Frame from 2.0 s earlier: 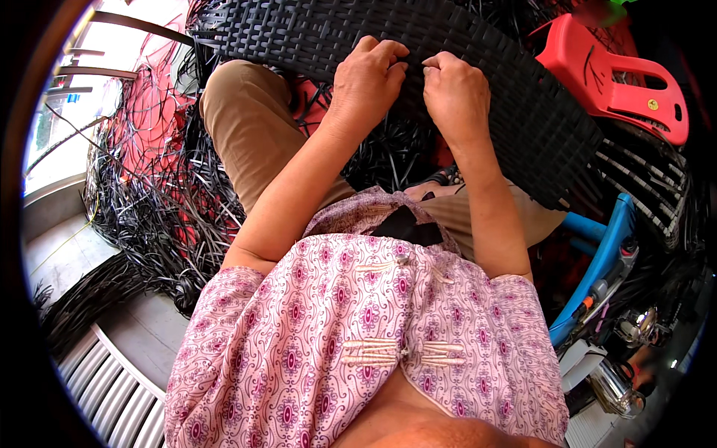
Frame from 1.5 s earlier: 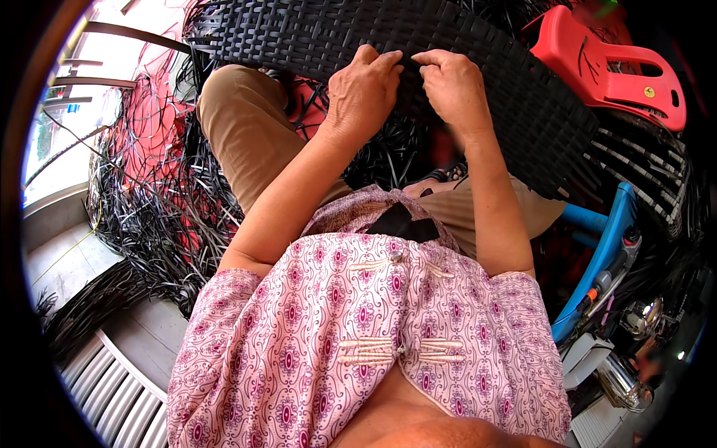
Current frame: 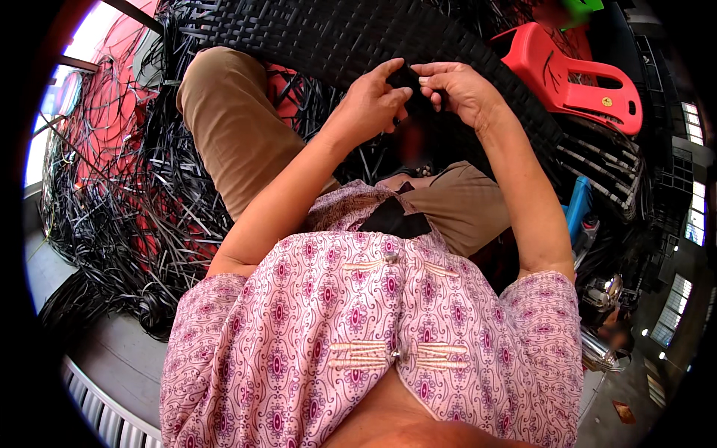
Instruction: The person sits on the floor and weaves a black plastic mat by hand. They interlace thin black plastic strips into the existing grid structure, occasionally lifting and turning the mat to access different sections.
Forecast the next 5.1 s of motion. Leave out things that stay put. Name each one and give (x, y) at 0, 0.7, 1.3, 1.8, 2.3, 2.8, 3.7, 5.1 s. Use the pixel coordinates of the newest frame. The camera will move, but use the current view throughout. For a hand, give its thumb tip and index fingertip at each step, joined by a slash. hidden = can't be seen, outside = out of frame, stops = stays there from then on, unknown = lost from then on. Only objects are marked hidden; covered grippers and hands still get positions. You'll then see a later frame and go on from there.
black woven plastic mat: (387, 47) (395, 52) (406, 49) (410, 55) (397, 52) stops
thin black plastic weaving strip: (408, 76) (407, 77) (406, 73) (406, 71) (365, 45) (384, 36) (388, 63) (374, 56)
left hand: (410, 92)/(400, 65) (412, 82)/(398, 66) (399, 70)/(394, 65) (398, 70)/(393, 59) (331, 30)/(326, 22) (370, 25)/(365, 20) (373, 50)/(363, 51) (367, 53)/(360, 53)
right hand: (422, 81)/(412, 72) (414, 79)/(406, 72) (416, 77)/(413, 70) (415, 79)/(417, 75) (416, 70)/(417, 46) (410, 46)/(402, 47) (405, 64)/(403, 69) (382, 54)/(389, 62)

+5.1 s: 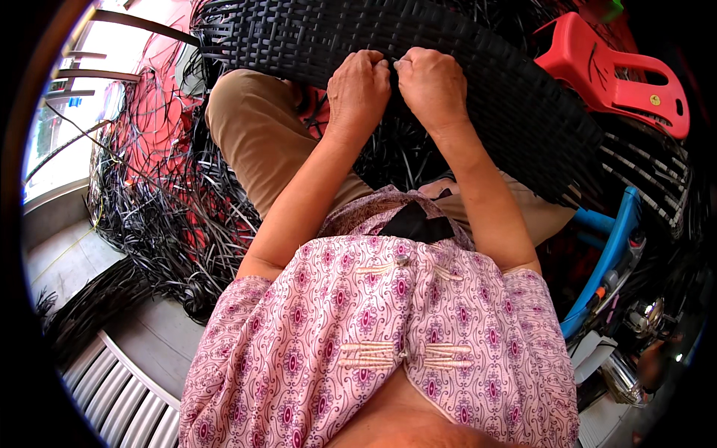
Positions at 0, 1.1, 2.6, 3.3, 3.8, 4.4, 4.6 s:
black woven plastic mat: (417, 58) (393, 56) (391, 57) (391, 55) (359, 50) stops
thin black plastic weaving strip: (392, 63) (393, 69) (391, 69) (393, 67) (364, 63) (339, 43) (335, 40)
left hand: (384, 61)/(379, 60) (390, 81)/(384, 66) (392, 78)/(384, 58) (386, 63)/(383, 63) (326, 45)/(322, 46) stops
right hand: (400, 61)/(409, 68) (398, 63)/(404, 65) (397, 59)/(406, 63) (397, 64)/(407, 69) (405, 78)/(396, 48) (348, 49)/(346, 43) (341, 46)/(340, 44)

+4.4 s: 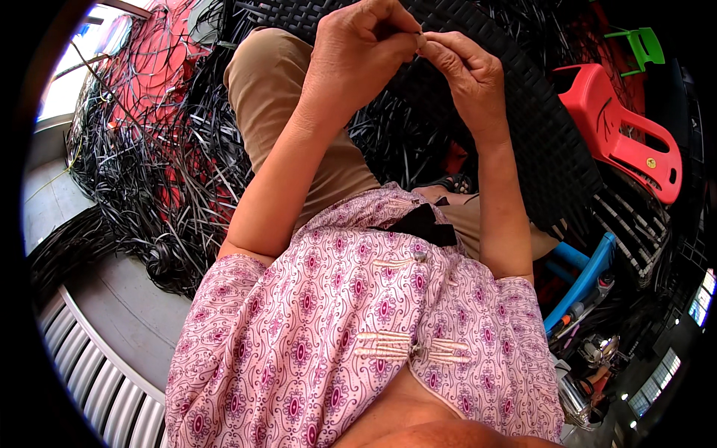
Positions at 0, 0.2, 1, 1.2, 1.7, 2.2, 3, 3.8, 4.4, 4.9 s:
black woven plastic mat: (446, 62) (446, 62) (446, 62) (446, 62) (458, 51) (461, 51) (452, 49) (450, 49) (447, 51) (444, 46)
thin black plastic weaving strip: (420, 38) (424, 36) (430, 34) (429, 43) (427, 53) (413, 53) (410, 50) (407, 47) (414, 52) (384, 22)
left hand: (416, 39)/(413, 38) (418, 39)/(418, 40) (424, 20)/(422, 15) (400, 35)/(396, 32) (408, 45)/(395, 42) (401, 41)/(395, 38) (401, 48)/(397, 39) (402, 41)/(404, 40) (399, 37)/(395, 43) (362, 14)/(359, 21)
right hand: (425, 47)/(421, 39) (425, 43)/(420, 39) (434, 41)/(429, 37) (440, 47)/(438, 45) (434, 56)/(431, 57) (423, 55)/(425, 60) (416, 49)/(423, 50) (414, 44)/(423, 50) (414, 60)/(426, 43) (399, 38)/(398, 14)

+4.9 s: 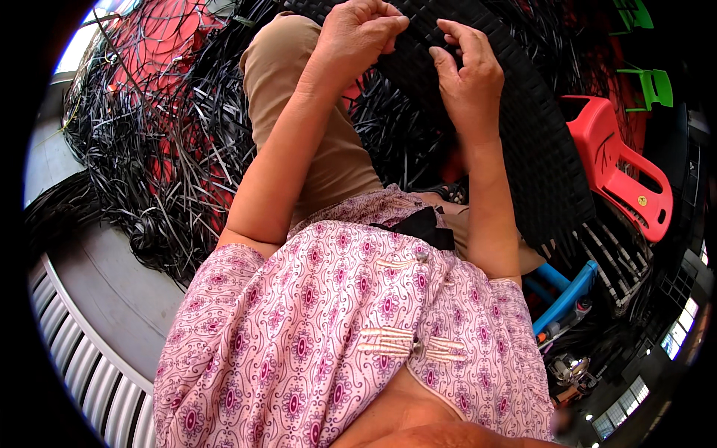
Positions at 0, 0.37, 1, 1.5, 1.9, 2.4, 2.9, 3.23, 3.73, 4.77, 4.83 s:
black woven plastic mat: (479, 69) (479, 69) (481, 71) (479, 72) (479, 72) (478, 72) (475, 64) (474, 65) (470, 64) (487, 123) (493, 127)
thin black plastic weaving strip: (423, 31) (437, 24) (383, 14) (448, 17) (427, 31) (404, 40) (400, 36) (401, 33) (398, 25) hidden hidden
left hand: (404, 18)/(399, 24) (397, 14)/(395, 11) (395, 27)/(386, 25) (403, 27)/(391, 20) (404, 31)/(393, 26) (393, 25)/(386, 22) (391, 33)/(388, 25) (390, 32)/(390, 19) (391, 30)/(390, 19) outside outside
right hand: (435, 50)/(441, 27) (440, 31)/(437, 24) (395, 20)/(398, 11) (447, 25)/(446, 18) (433, 29)/(437, 24) (415, 38)/(418, 35) (410, 35)/(411, 32) (409, 32)/(412, 29) (404, 28)/(411, 20) (585, 206)/(582, 207) (587, 201)/(581, 197)

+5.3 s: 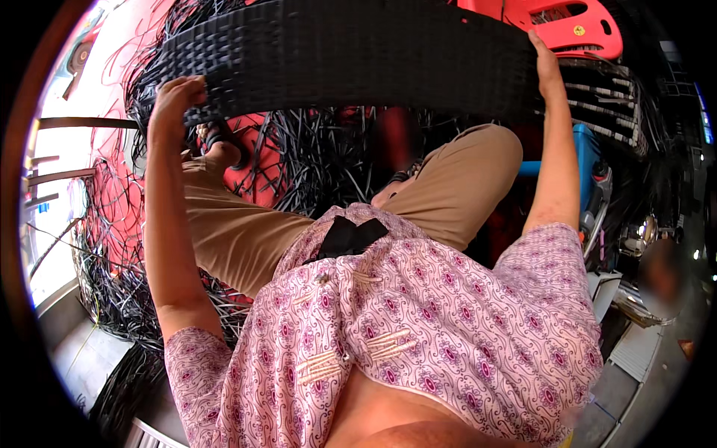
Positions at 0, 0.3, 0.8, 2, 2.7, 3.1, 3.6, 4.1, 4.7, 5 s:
black woven plastic mat: (364, 56) (342, 80) (345, 82) (314, 82) (334, 86) (326, 87) (321, 90) (316, 90) (315, 88) (305, 92)
thin black plastic weaving strip: hidden (219, 108) (186, 119) (259, 82) (253, 96) (255, 100) (252, 103) (254, 104) (251, 98) (246, 102)
left hand: (198, 80)/(200, 84) (215, 104)/(217, 107) (177, 119)/(181, 117) (246, 101)/(239, 103) (245, 100)/(239, 103) (244, 99)/(240, 100) (241, 101)/(241, 101) (242, 105)/(239, 100) (244, 102)/(243, 102) (233, 105)/(235, 108)
right hand: (527, 31)/(516, 31) (537, 45)/(527, 44) (538, 44)/(549, 48) (260, 81)/(260, 82) (256, 94)/(258, 95) (263, 97)/(267, 97) (259, 98)/(269, 97) (257, 96)/(267, 93) (250, 96)/(263, 90) (258, 104)/(260, 88)

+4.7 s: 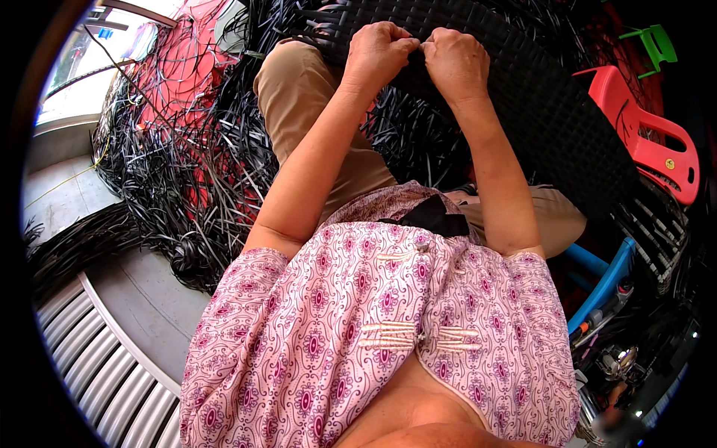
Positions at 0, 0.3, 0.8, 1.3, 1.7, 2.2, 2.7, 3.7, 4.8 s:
black woven plastic mat: (495, 81) (490, 78) (490, 72) (490, 72) (497, 74) (498, 73) (492, 71) (489, 66) (509, 97)
thin black plastic weaving strip: (421, 44) (418, 43) (394, 18) (397, 9) (417, 32) (398, 33) (390, 37) (391, 34) (374, 34)
left hand: (414, 42)/(408, 41) (405, 37)/(401, 41) (377, 20)/(372, 27) outside (393, 34)/(377, 34) (386, 31)/(377, 31) (382, 30)/(377, 32) (380, 36)/(383, 29) (369, 24)/(370, 28)
right hand: (424, 42)/(436, 45) (429, 54)/(439, 42) (409, 22)/(409, 14) (414, 12)/(404, 13) (427, 29)/(419, 32) (410, 32)/(409, 38) (401, 35)/(409, 40) (397, 31)/(408, 35) (387, 38)/(391, 38)

